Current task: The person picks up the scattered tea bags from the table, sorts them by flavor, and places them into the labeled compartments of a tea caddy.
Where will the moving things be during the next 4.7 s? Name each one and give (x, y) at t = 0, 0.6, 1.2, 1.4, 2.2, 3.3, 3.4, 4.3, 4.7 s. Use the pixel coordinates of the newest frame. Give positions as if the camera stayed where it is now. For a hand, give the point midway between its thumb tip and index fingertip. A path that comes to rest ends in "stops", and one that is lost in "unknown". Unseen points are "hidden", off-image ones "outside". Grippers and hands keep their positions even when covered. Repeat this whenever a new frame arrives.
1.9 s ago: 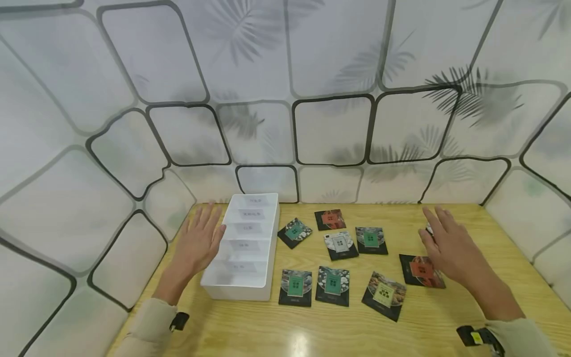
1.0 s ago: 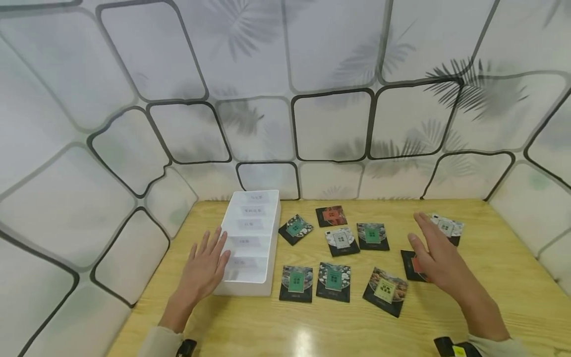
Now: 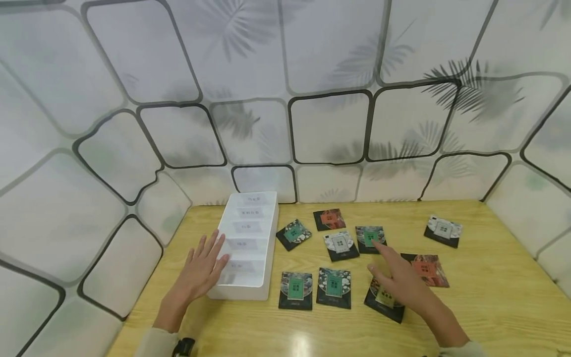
green and black floral tea bag: (334, 287) (334, 287) (333, 287) (334, 286) (339, 280) (341, 271) (342, 268) (331, 252) (324, 245)
right hand: (369, 251) (346, 267) (332, 283) (331, 285) (337, 281) (341, 266) (343, 264) (334, 247) (327, 240)

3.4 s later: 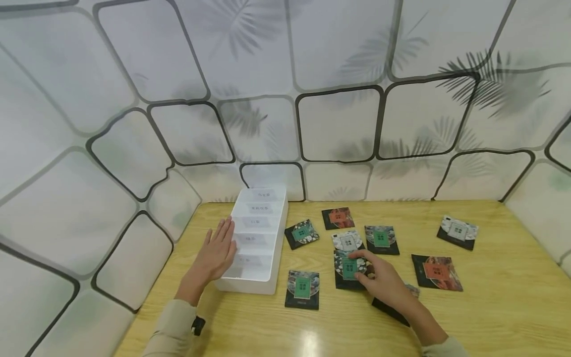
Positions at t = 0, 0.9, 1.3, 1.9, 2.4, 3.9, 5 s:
green and black floral tea bag: (350, 269) (338, 252) (331, 244) (320, 229) (313, 221) (279, 197) (266, 199)
right hand: (351, 264) (341, 247) (334, 239) (324, 222) (319, 212) (286, 191) (273, 194)

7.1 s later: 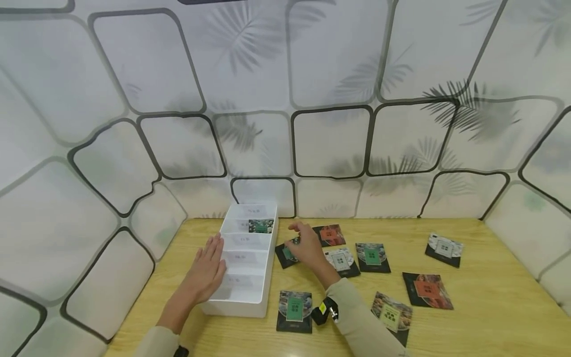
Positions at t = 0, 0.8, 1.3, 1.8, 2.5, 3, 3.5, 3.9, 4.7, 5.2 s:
green and black floral tea bag: (289, 253) (290, 252) (295, 251) (306, 247) (314, 244) (326, 239) (329, 238) (320, 233) (307, 230) (300, 222)
right hand: (288, 234) (289, 247) (292, 245) (300, 239) (316, 236) (323, 234) (328, 232) (321, 228) (311, 222) (305, 216)

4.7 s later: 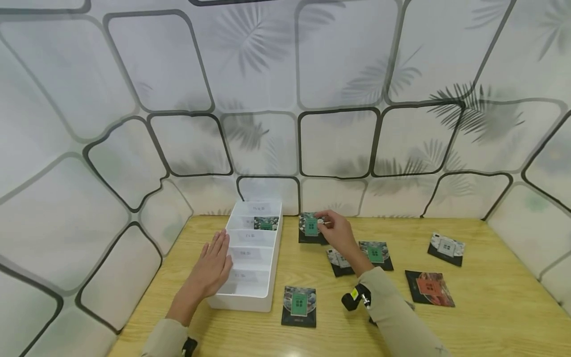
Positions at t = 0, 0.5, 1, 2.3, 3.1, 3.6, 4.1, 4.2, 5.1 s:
green and black floral tea bag: (312, 228) (306, 220) (292, 209) (266, 208) (264, 223) stops
right hand: (316, 220) (310, 214) (297, 203) (271, 204) (270, 213) (280, 220) (291, 236) (291, 239) (297, 282)

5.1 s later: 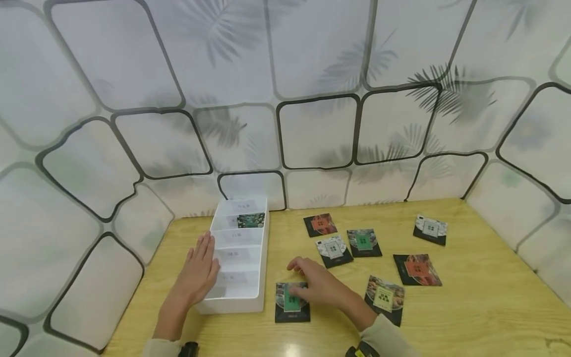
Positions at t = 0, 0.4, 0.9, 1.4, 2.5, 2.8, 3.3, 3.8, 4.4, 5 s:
green and black tea bag: (293, 301) (292, 301) (296, 297) (295, 291) (295, 268) (300, 262) (293, 251) (288, 241) (272, 237) (258, 235)
right hand: (287, 279) (286, 292) (288, 293) (292, 286) (296, 261) (299, 254) (295, 241) (291, 231) (277, 229) (265, 227)

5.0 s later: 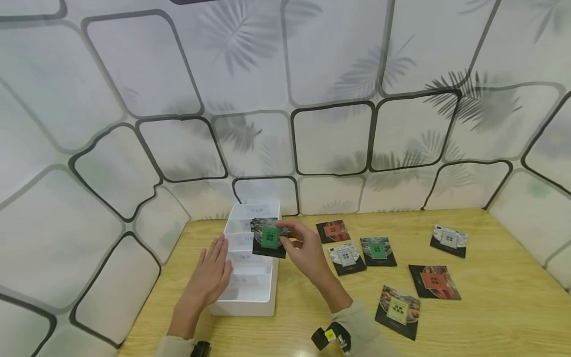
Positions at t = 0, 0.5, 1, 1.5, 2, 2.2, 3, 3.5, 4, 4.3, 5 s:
green and black tea bag: (269, 239) (260, 244) (255, 250) (253, 258) (256, 264) stops
right hand: (277, 231) (269, 238) (264, 245) (259, 253) (260, 255) (262, 253) (289, 228) (308, 218) (321, 219) (327, 222) (328, 226)

